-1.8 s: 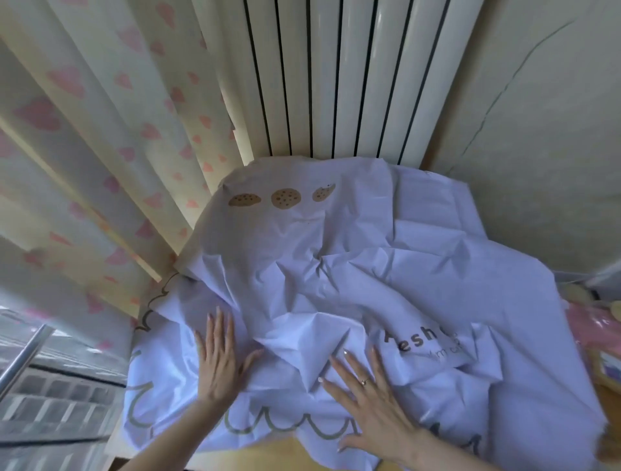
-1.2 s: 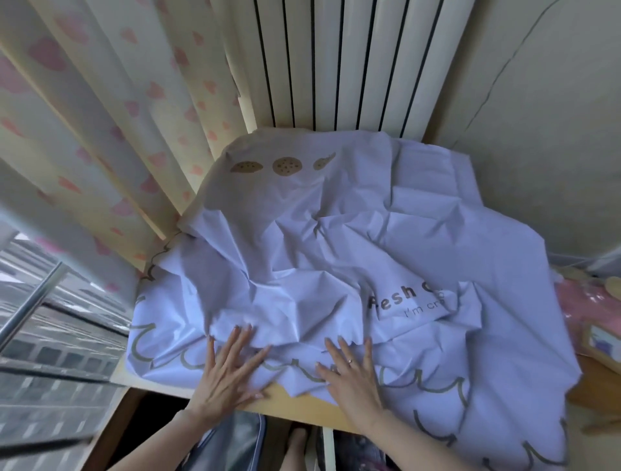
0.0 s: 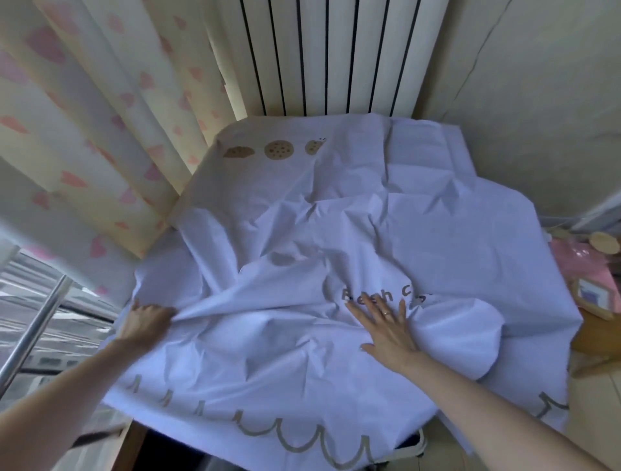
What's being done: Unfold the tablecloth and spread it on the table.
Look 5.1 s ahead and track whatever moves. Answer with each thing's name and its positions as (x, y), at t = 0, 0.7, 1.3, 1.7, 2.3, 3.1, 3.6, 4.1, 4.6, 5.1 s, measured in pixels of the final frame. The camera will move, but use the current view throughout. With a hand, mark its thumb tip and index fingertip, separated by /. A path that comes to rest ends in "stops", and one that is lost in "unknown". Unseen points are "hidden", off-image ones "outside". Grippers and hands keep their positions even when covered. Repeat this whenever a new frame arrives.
white cookie-print tablecloth: (344, 228) (336, 229) (328, 232) (330, 232) (331, 233) (334, 235) (353, 245) (388, 253) (410, 256) (402, 260)
left hand: (170, 319)/(171, 323) (216, 344)/(208, 310) (262, 345)/(239, 292) (279, 387)/(255, 325) (273, 334)/(254, 299) (436, 395)/(418, 341) (435, 367)/(411, 330) (468, 368)/(430, 330) (576, 363)/(563, 339) (571, 415)/(535, 361)
right hand: (358, 356)/(349, 296) (328, 403)/(317, 369) (339, 342)/(335, 307) (391, 375)/(415, 332) (388, 368)/(388, 333) (528, 400)/(550, 395) (537, 407)/(552, 421) outside (620, 323)/(587, 324) outside

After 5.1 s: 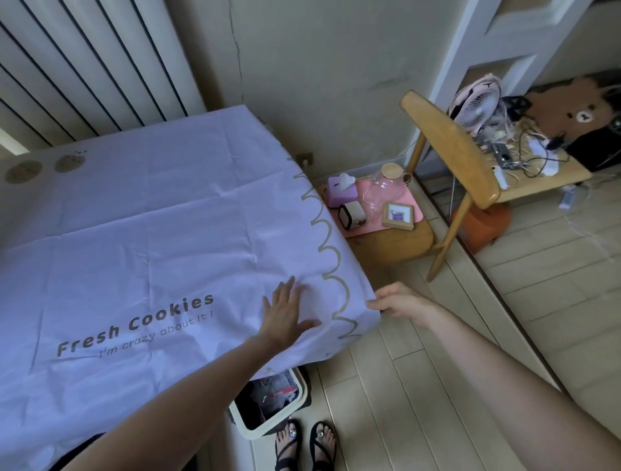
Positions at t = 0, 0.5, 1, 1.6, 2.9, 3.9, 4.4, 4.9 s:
white cookie-print tablecloth: (116, 248) (117, 255) (110, 248) (131, 227) (146, 227) (139, 221) (145, 200) (155, 207)
left hand: (319, 320)/(301, 288) (259, 351)/(246, 293) (270, 344)/(249, 293) (294, 246)/(251, 228) (268, 245)/(213, 246) (277, 256)/(220, 260) (275, 192)/(237, 201) (263, 221)/(249, 214)
right hand: (363, 306)/(370, 308) (392, 309)/(396, 300) (312, 316)/(309, 290) (311, 277)/(294, 268) (251, 206)/(226, 191) (252, 194)/(241, 189) (250, 163)/(247, 158) (240, 135)/(238, 115)

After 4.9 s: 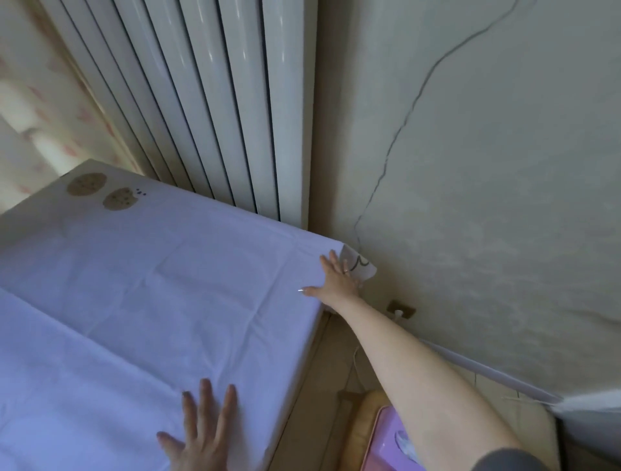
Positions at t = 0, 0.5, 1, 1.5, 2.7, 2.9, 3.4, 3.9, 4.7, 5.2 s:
white cookie-print tablecloth: (87, 354) (77, 351) (63, 363) (40, 386) (33, 382) (64, 360) (75, 348) (69, 342) (2, 361) outside
left hand: (234, 446)/(230, 408) (226, 404)/(240, 380) outside/(72, 460) outside outside (14, 277)/(33, 248) (25, 234)/(41, 215) outside/(16, 231) outside outside
right hand: (301, 290)/(324, 254) (312, 271)/(321, 238) outside/(160, 415) outside outside/(2, 358) (4, 311)/(37, 279) (45, 284)/(86, 276) (44, 285)/(78, 277) outside outside

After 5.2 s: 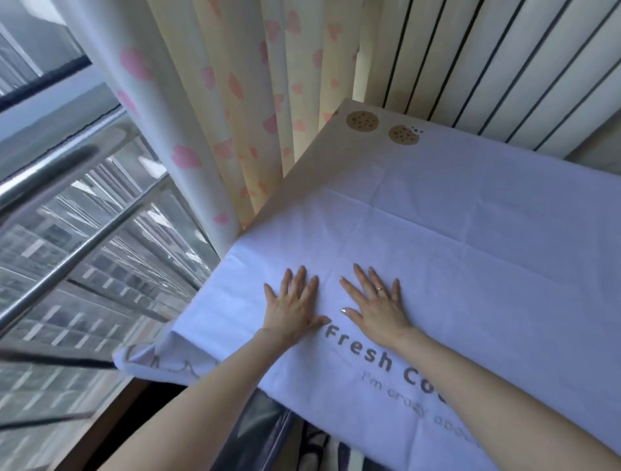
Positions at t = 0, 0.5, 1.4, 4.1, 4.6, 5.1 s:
white cookie-print tablecloth: (427, 257) (443, 286) (430, 311) (406, 315) (428, 299) hidden
left hand: (328, 315)/(312, 274) (343, 410)/(319, 384) (236, 419)/(230, 380) (168, 392)/(127, 376) (179, 335)/(173, 321) unknown
right hand: (342, 306)/(342, 275) (425, 452)/(421, 414) outside outside outside unknown

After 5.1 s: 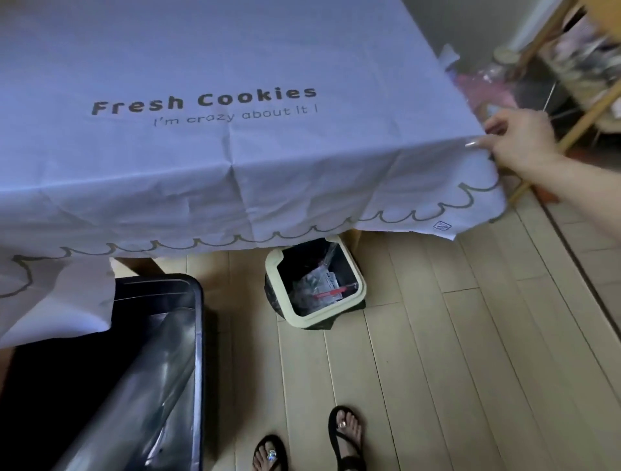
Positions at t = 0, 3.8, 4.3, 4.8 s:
white cookie-print tablecloth: hidden (226, 40) (207, 21) (218, 44)

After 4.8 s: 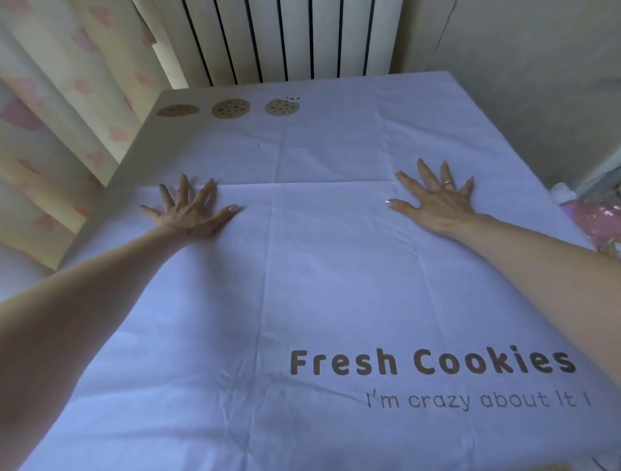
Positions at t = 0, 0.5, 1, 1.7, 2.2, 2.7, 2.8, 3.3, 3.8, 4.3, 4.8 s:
white cookie-print tablecloth: (330, 221) (333, 210) (332, 199) (332, 200) (334, 223) (328, 240) (325, 247) (319, 268) (321, 261) (318, 263) (331, 282)
left hand: (237, 208)/(211, 182) (242, 197)/(217, 176) (247, 185)/(222, 166) (234, 268)/(217, 227) (209, 374)/(197, 309) (162, 426)/(180, 369) (132, 430)/(170, 369) outside/(87, 416) outside outside outside/(290, 413)
right hand: (389, 204)/(399, 175) (391, 193)/(398, 167) (388, 179)/(395, 155) (404, 245)/(411, 210) (435, 357)/(429, 296) (456, 428)/(439, 356) (475, 427)/(444, 356) (422, 449)/(428, 366) (325, 434)/(317, 362) (325, 432)/(315, 362) (421, 444)/(402, 385)

